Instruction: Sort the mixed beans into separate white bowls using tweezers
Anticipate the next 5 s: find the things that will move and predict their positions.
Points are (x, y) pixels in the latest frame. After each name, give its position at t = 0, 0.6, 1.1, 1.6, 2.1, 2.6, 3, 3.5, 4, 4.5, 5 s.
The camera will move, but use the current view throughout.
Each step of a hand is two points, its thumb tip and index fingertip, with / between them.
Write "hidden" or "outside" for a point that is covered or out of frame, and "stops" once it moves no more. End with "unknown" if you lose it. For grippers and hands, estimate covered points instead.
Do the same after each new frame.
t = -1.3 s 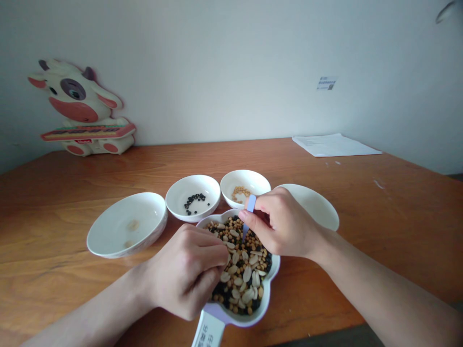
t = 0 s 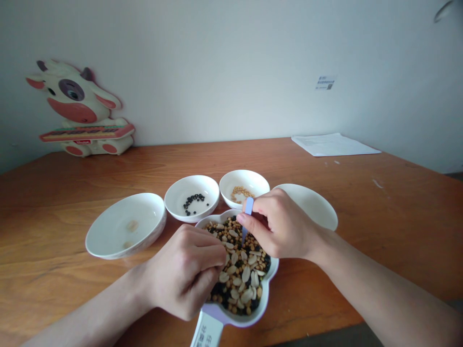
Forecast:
light purple tweezers: (247, 217) (247, 217) (274, 172) (271, 173) (242, 248) (239, 241) (246, 220) stops
right hand: (240, 219)/(266, 231) (240, 217)/(267, 230) (269, 169)/(286, 195) (266, 170)/(285, 196) (233, 253)/(259, 261) (229, 251)/(249, 260) (240, 222)/(265, 238) stops

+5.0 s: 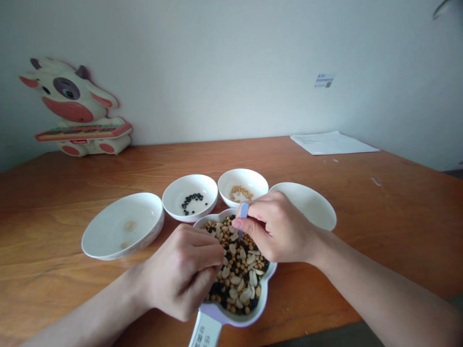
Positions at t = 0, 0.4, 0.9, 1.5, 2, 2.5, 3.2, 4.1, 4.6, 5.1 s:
light purple tweezers: (242, 219) (245, 217) (268, 190) (302, 161) (242, 227) stops
right hand: (236, 221)/(264, 235) (237, 218)/(267, 233) (261, 188)/(275, 209) (294, 158)/(305, 180) (235, 230)/(253, 242) (235, 229)/(256, 240) (234, 231)/(254, 242) (233, 229)/(251, 240) (233, 228)/(259, 241) (233, 226)/(250, 240)

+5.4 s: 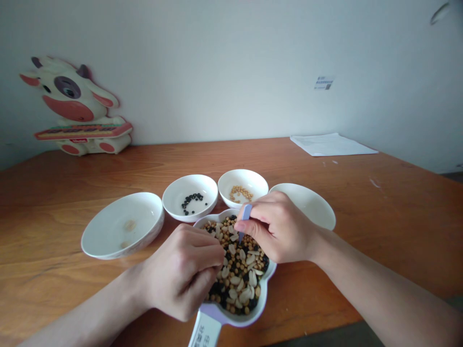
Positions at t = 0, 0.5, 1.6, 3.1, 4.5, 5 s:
right hand: (236, 223)/(258, 237) (239, 220)/(264, 235) (237, 216)/(266, 231) (232, 227)/(255, 238) (234, 226)/(261, 236) (234, 223)/(261, 234)

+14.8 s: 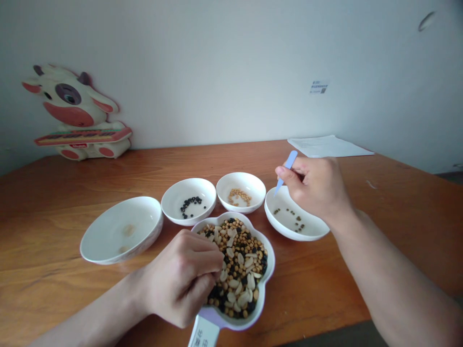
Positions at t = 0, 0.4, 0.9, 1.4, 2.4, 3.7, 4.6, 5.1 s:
light purple tweezers: (287, 170) (280, 176) (241, 224) (238, 229) (241, 223) (239, 225) (239, 225) (251, 207)
right hand: (279, 169)/(301, 188) (273, 173)/(282, 193) (234, 226)/(245, 240) (229, 231)/(251, 243) (232, 224)/(258, 238) (230, 228)/(252, 239) (229, 228)/(254, 240) (244, 206)/(266, 223)

